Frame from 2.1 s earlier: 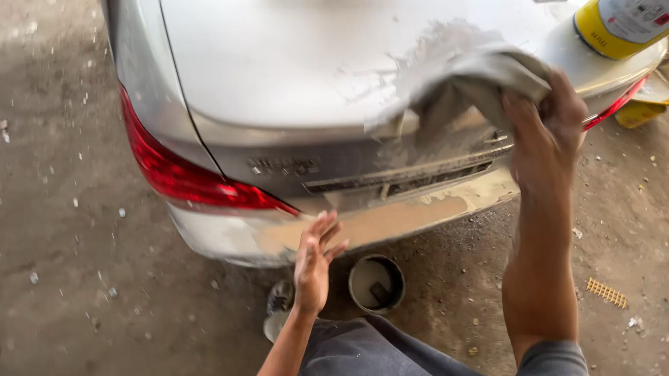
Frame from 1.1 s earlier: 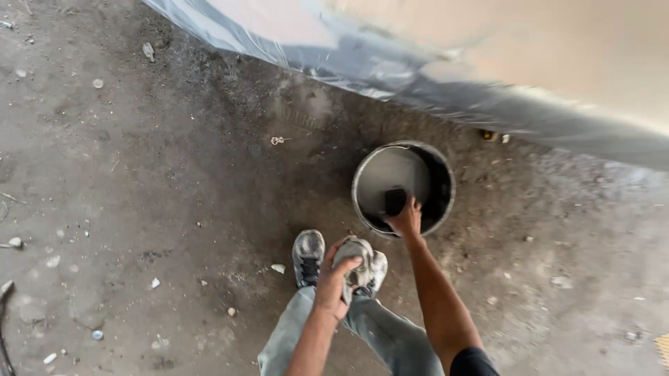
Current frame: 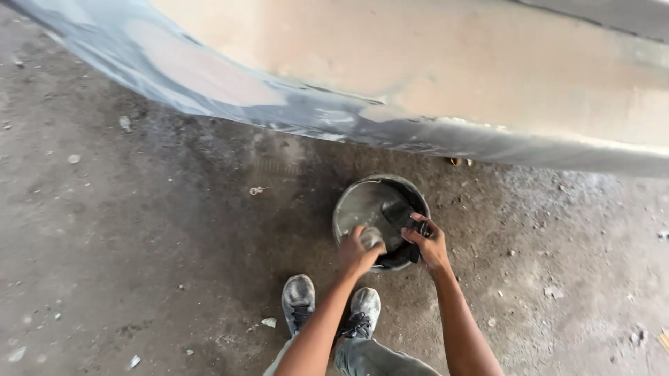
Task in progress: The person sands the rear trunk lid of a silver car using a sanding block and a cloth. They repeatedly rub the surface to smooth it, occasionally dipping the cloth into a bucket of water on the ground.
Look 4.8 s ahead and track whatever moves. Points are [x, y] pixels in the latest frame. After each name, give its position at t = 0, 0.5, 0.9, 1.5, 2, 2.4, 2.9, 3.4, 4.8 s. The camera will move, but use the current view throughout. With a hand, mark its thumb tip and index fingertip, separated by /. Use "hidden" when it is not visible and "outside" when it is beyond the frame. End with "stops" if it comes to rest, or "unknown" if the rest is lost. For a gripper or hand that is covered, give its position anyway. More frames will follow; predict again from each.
grey cloth rag: [371, 240] [369, 217] [653, 210] hidden hidden hidden hidden hidden hidden
black sanding block with sandpaper: [410, 228] [453, 249] [646, 307] hidden hidden hidden hidden hidden hidden
left hand: [383, 245]/[365, 225] [370, 222]/[374, 205] [652, 218]/[636, 163] unknown
right hand: [406, 231]/[412, 216] [440, 249]/[444, 229] [597, 282]/[592, 249] unknown

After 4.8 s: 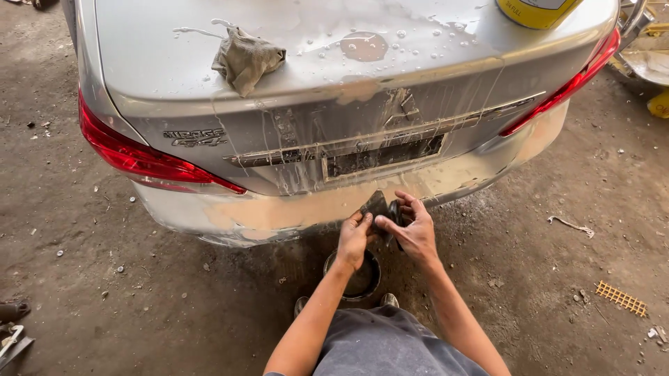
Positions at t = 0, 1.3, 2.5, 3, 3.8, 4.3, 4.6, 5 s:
grey cloth rag: [247, 60] [247, 60] [339, 23] [235, 61] stops
black sanding block with sandpaper: [384, 214] [373, 158] [357, 66] [393, 48] [376, 58] [366, 62] [366, 59] [397, 55]
left hand: [372, 215]/[376, 214] [353, 159]/[356, 135] [344, 31]/[335, 17] [266, 70]/[230, 45] [258, 70]/[232, 50] stops
right hand: [378, 220]/[398, 193] [384, 164]/[376, 147] [369, 62]/[368, 43] [383, 40]/[393, 37] [365, 65]/[368, 50] [364, 59]/[370, 43] [369, 53]/[373, 41] [386, 44]/[398, 43]

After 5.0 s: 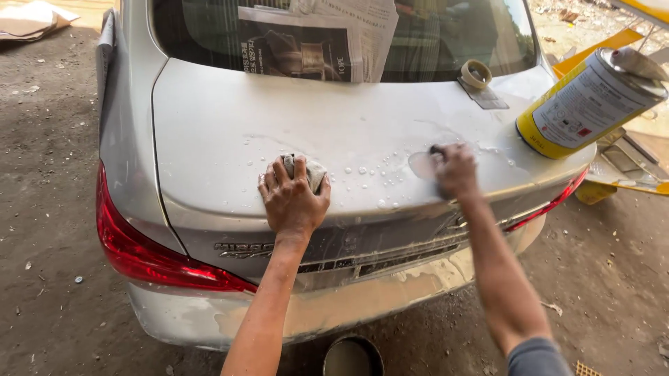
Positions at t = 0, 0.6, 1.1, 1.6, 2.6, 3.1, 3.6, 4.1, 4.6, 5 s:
grey cloth rag: [305, 172] [305, 171] [304, 172] [305, 171] [305, 174] [304, 171] [304, 165] [310, 164] [465, 128] [448, 129]
black sanding block with sandpaper: [440, 165] [434, 159] [445, 155] [417, 164] [422, 164] [421, 167] [426, 168] [416, 163] [422, 155] [417, 156]
left hand: [324, 179]/[298, 161] [323, 178]/[297, 159] [323, 178]/[296, 159] [323, 178]/[298, 158] [324, 177]/[298, 158] [322, 179]/[297, 159] [324, 174]/[298, 153] [332, 169]/[308, 156] [421, 129]/[373, 135] [432, 162]/[411, 154]
right hand: [432, 156]/[439, 154] [431, 160]/[435, 148] [432, 157]/[429, 147] [409, 175]/[406, 160] [420, 166]/[418, 152] [419, 180]/[414, 164] [424, 173]/[420, 156] [417, 170]/[414, 154] [465, 131]/[464, 104] [442, 133]/[449, 123]

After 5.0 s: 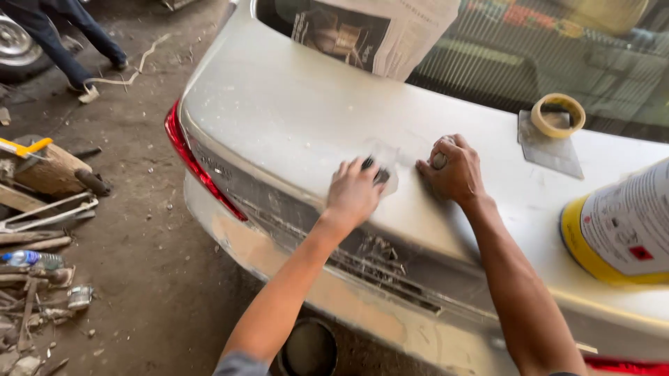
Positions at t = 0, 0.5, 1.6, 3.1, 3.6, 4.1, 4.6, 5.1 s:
grey cloth rag: [439, 165] [400, 134] [473, 163] [447, 152] [452, 152] [451, 153] [445, 150] [443, 151]
black sanding block with sandpaper: [375, 171] [360, 163] [385, 172] [372, 170] [364, 171] [347, 151] [370, 167] [384, 175]
left hand: [385, 184]/[375, 168] [394, 171]/[388, 156] [406, 185]/[392, 170] [397, 182]/[384, 164] [367, 172]/[357, 164] [375, 162]/[365, 157] [395, 177]/[383, 168] [400, 176]/[385, 168]
right hand: [420, 163]/[434, 156] [385, 145]/[394, 136] [460, 152]/[468, 141] [437, 150]/[439, 138] [442, 151]/[444, 139] [440, 151]/[442, 138] [436, 146]/[437, 136] [431, 145]/[435, 131]

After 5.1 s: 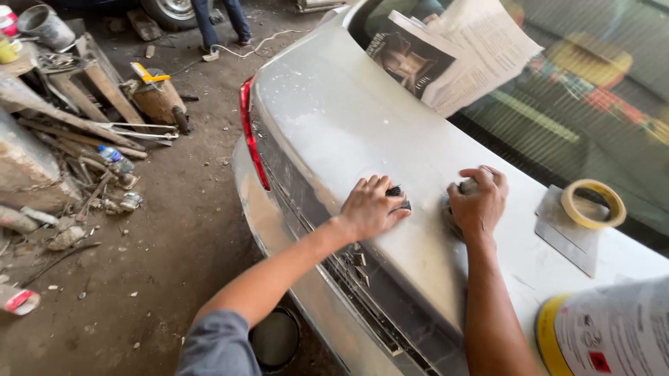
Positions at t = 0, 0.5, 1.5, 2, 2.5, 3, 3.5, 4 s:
black sanding block with sandpaper: [395, 198] [381, 169] [394, 203] [397, 192] [372, 161] [376, 175] [387, 201] [370, 163]
left hand: [409, 204]/[400, 193] [396, 176]/[382, 162] [408, 217]/[400, 203] [405, 192]/[395, 177] [388, 173]/[377, 165] [394, 195]/[387, 185] [401, 205]/[394, 193] [383, 175]/[375, 167]

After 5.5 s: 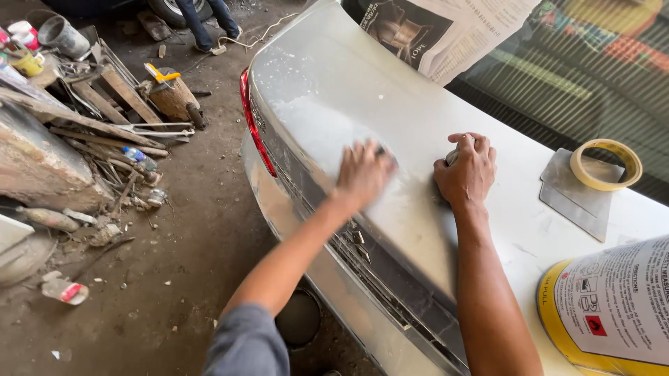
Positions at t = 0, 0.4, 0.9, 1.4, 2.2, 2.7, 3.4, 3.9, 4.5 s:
black sanding block with sandpaper: [380, 158] [376, 170] [374, 185] [348, 179] [366, 185] [335, 135] [367, 154] [360, 133] [371, 143]
left hand: [384, 160]/[375, 154] [394, 185]/[390, 171] [375, 183]/[378, 144] [316, 136]/[320, 125] [311, 133]/[316, 121] [306, 132]/[313, 120] stops
right hand: [442, 165]/[453, 141] [446, 165]/[456, 139] [393, 198]/[398, 149] [351, 203]/[352, 182] [370, 203]/[375, 177] [340, 153]/[344, 128] [371, 169]/[376, 148] [361, 146]/[364, 123] [371, 165]/[373, 145]

